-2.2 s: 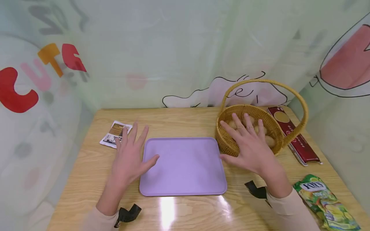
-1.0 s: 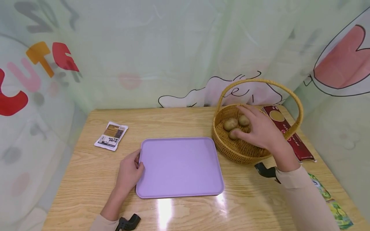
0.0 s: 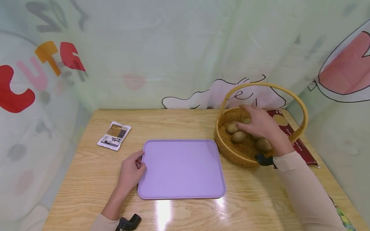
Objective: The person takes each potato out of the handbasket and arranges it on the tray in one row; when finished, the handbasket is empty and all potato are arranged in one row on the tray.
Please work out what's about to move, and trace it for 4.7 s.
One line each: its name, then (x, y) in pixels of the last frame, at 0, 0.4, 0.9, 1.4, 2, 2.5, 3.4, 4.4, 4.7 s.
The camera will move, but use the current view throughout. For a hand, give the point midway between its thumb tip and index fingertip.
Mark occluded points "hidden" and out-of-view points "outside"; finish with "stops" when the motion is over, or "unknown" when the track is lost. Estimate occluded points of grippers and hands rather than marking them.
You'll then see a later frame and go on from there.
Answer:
round brown potato: (232, 128) (232, 128) (230, 128) (229, 128) (231, 124) (230, 124) (208, 132) (172, 144) (161, 147)
right hand: (246, 114) (243, 117) (237, 125) (237, 127) (238, 124) (236, 125) (215, 133) (179, 145) (168, 147)

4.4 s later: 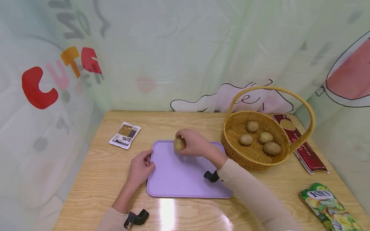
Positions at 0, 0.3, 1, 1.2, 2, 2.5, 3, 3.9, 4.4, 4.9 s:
round brown potato: (180, 144) (169, 147) (165, 149) stops
right hand: (187, 145) (176, 147) (172, 149) (175, 149) (202, 137) (221, 130) (239, 124) (250, 128) (248, 136) (249, 139)

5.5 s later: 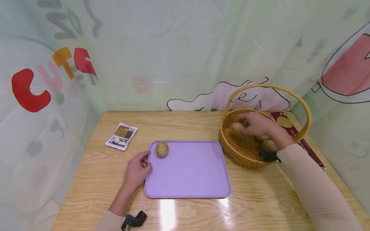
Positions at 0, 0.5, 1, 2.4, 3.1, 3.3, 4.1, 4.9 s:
small tan potato: (238, 128) (232, 125) (214, 128) (177, 146) (173, 147) stops
right hand: (245, 127) (237, 125) (221, 128) (185, 144) (180, 145) (179, 145) (187, 143) (205, 132)

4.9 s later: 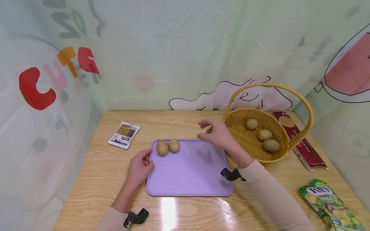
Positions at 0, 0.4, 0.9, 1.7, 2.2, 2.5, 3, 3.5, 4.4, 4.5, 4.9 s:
small brown potato: (251, 124) (251, 124) (251, 124) (251, 125) (250, 125) (249, 127) (248, 124) (242, 122) (215, 131) (212, 133) (198, 140)
right hand: (206, 130) (218, 126) (240, 121) (258, 117) (255, 125) (256, 127) (256, 124) (249, 122) (222, 132) (219, 134) (206, 141)

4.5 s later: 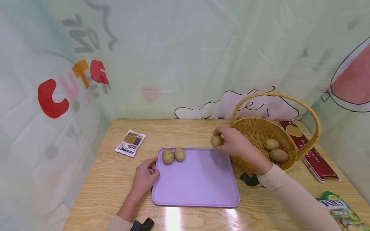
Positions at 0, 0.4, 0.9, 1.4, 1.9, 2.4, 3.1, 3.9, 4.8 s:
small brown potato: (217, 141) (204, 147) (193, 153) stops
right hand: (224, 142) (211, 149) (201, 153) (198, 153) (203, 146) (215, 136) (237, 131) (260, 127) (277, 145)

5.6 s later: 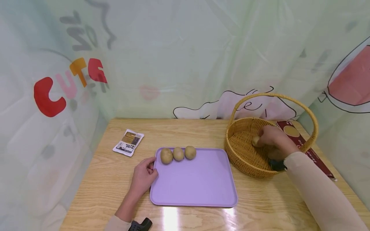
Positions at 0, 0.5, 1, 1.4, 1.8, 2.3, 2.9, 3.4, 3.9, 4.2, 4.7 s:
small yellowish potato: (257, 141) (256, 140) (252, 132) (242, 133) (231, 136) (219, 141) (210, 146) (205, 149) (201, 152) stops
right hand: (263, 141) (261, 140) (257, 133) (248, 134) (238, 136) (224, 142) (217, 146) (212, 149) (208, 153) (208, 153) (213, 148)

